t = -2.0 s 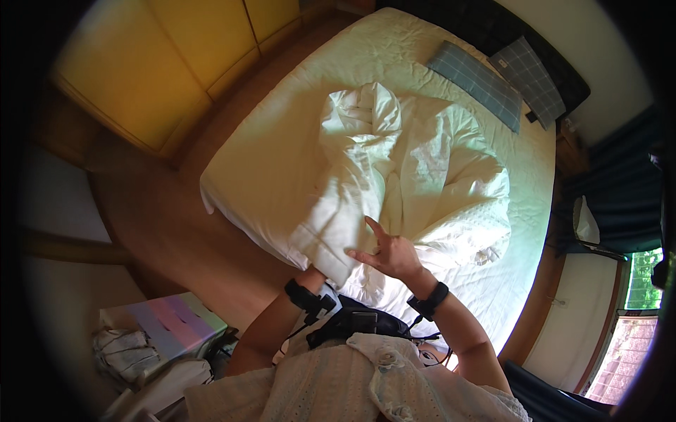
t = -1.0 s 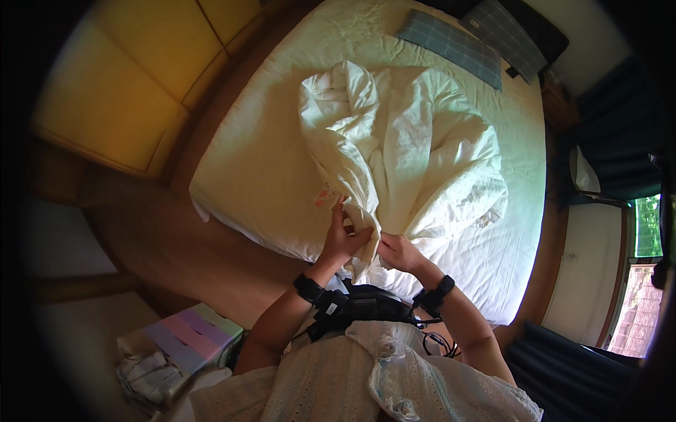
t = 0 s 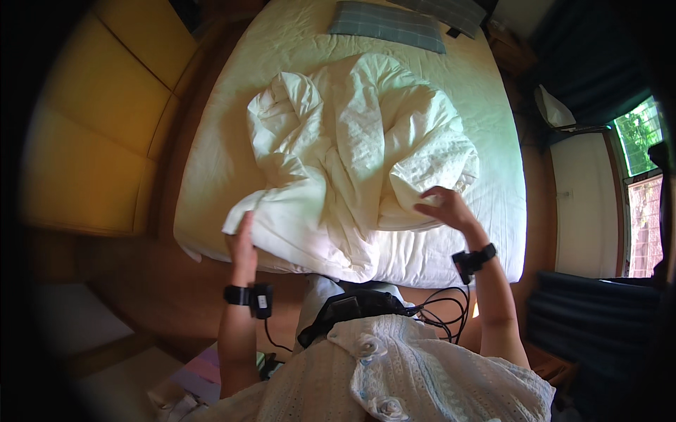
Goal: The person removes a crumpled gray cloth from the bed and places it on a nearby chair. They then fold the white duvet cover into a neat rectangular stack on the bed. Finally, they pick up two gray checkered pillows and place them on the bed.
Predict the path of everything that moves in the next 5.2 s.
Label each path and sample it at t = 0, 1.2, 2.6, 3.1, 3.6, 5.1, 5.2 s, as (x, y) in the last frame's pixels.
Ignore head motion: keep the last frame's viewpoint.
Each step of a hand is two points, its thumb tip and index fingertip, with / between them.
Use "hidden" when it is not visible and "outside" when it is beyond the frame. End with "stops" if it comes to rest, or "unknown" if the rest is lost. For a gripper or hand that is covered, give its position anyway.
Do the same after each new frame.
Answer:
white duvet: (357, 164) (366, 153) (344, 108) (246, 107) (230, 125) stops
left hand: (249, 214)/(247, 208) (219, 67)/(227, 64) (137, 218)/(137, 219) (199, 175)/(201, 167) (206, 206)/(212, 205) (201, 195)/(212, 200) (202, 196)/(213, 201)
right hand: (419, 209)/(425, 200) (517, 135)/(526, 134) (508, 265)/(505, 266) (259, 123)/(250, 109) (216, 205)/(208, 192) (207, 209)/(208, 199) (207, 209)/(210, 194)

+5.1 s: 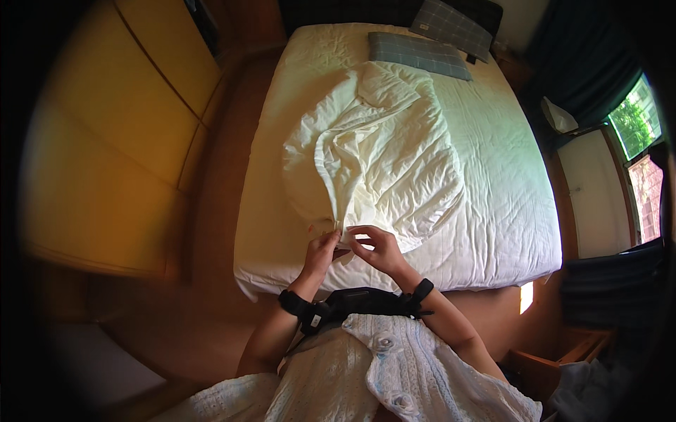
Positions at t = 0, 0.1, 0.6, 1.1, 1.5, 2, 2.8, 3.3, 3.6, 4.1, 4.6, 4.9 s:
white duvet: (375, 153) (373, 153) (366, 153) (358, 154) (390, 143) (481, 209) (446, 197) (425, 191) (413, 204) (433, 185) (425, 198) (419, 206)
left hand: (335, 229)/(345, 234) (336, 230)/(346, 235) (339, 235)/(346, 241) (347, 233)/(355, 232) (369, 168)/(366, 158) (392, 214)/(384, 212) (403, 232)/(407, 238) (284, 191)/(294, 190) (255, 207)/(241, 205) (288, 227)/(273, 199) (235, 226)/(231, 221) (213, 235)/(209, 232)
right hand: (353, 244)/(351, 232) (353, 243)/(353, 226) (348, 253)/(349, 227) (365, 242)/(362, 220) (510, 225)/(510, 215) (637, 303)/(641, 296) (579, 303)/(579, 296) (581, 301)/(581, 295) (584, 289)/(585, 283) (584, 281)/(584, 276) (602, 292)/(604, 288) (581, 315)/(583, 313)

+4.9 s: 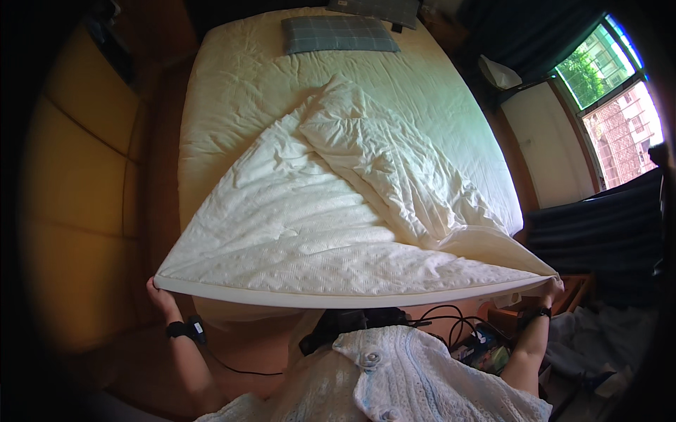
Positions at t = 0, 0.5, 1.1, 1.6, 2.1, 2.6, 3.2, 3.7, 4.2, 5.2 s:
white duvet: (343, 206) (375, 193) (370, 214) (394, 186) (345, 199) (350, 196) (335, 187) (342, 184) (371, 181) outside
left hand: (156, 277)/(152, 275) (190, 253)/(182, 240) (400, 181)/(393, 158) (268, 178)/(268, 176) (275, 246)/(280, 248) (301, 209)/(307, 210) (225, 252)/(230, 253) (239, 256)/(239, 261) (244, 248)/(248, 253) unknown
right hand: (554, 277)/(556, 274) (540, 281)/(539, 276) (505, 336)/(506, 332) (518, 315)/(521, 313) (537, 288)/(537, 285) (538, 310)/(538, 308) (547, 280)/(546, 278) (531, 307)/(528, 301) (531, 298)/(527, 301) (633, 177)/(635, 173)

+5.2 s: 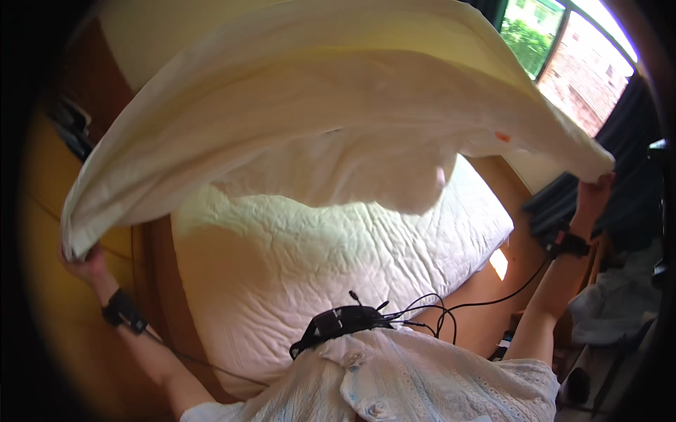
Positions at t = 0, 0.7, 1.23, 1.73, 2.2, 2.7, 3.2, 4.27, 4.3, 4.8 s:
white duvet: (338, 111) (304, 203) (292, 202) (313, 199) (282, 270) (287, 277) (293, 274) (297, 342) (315, 414) (289, 224)
left hand: (61, 243)/(65, 224) (263, 268)/(280, 281) (288, 262)/(301, 261) (196, 303)/(206, 286) outside outside outside unknown
right hand: (603, 172)/(604, 165) (344, 270)/(344, 263) (302, 284)/(305, 279) (353, 233)/(350, 232) (363, 247)/(370, 248) (362, 266)/(356, 268) (340, 207)/(338, 208) (584, 80)/(584, 68) (596, 83)/(601, 72) (561, 32)/(548, 27)

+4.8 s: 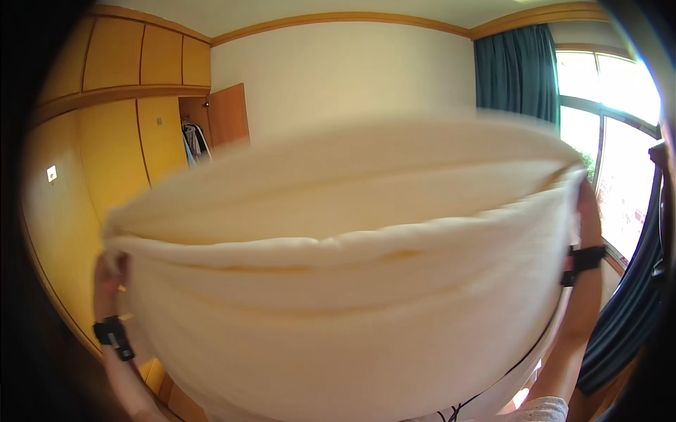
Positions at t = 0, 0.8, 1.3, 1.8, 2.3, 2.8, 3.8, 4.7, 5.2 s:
white duvet: (343, 274) (340, 264) (335, 347) (343, 302) (344, 310) (334, 321) (327, 324) (325, 320) (328, 314)
left hand: (114, 269)/(113, 256) (149, 282)/(152, 271) (204, 368)/(202, 359) (225, 287)/(229, 289) (264, 298)/(257, 304) (257, 340)/(251, 346) (243, 318)/(243, 317) (293, 289)/(295, 281) (292, 277)/(288, 276)
right hand: (564, 173)/(555, 172) (558, 237)/(546, 231) (497, 351)/(478, 351) (479, 274)/(477, 276) (417, 278)/(416, 280) (420, 309)/(420, 313) (382, 327)/(380, 331) (356, 284)/(359, 276) (368, 277)/(371, 274)

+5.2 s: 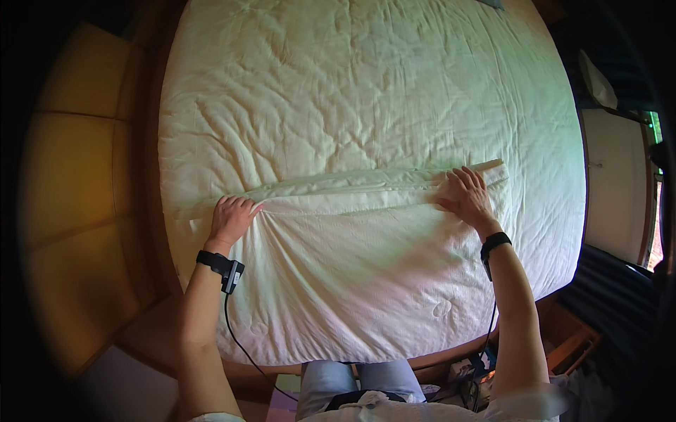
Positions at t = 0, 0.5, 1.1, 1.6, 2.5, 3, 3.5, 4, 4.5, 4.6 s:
white duvet: (359, 258) (355, 257) (369, 258) (397, 246) (342, 187) (328, 188) (338, 185) (356, 184) (349, 222) (350, 215)
left hand: (261, 206)/(250, 205) (272, 195)/(262, 187) (274, 236)/(269, 208) (133, 327)/(118, 320) (235, 305)/(241, 302) (224, 285)/(227, 281) (230, 288)/(248, 277) (223, 277)/(234, 261) (170, 316)/(182, 315) (196, 309)/(210, 315)
right hand: (447, 189)/(456, 183) (456, 166)/(465, 173) (492, 208)/(487, 214) (627, 251)/(625, 227) (463, 290)/(461, 283) (366, 286)/(363, 280) (391, 287)/(390, 283) (452, 258)/(443, 260) (468, 268)/(455, 266) (474, 273)/(464, 273)

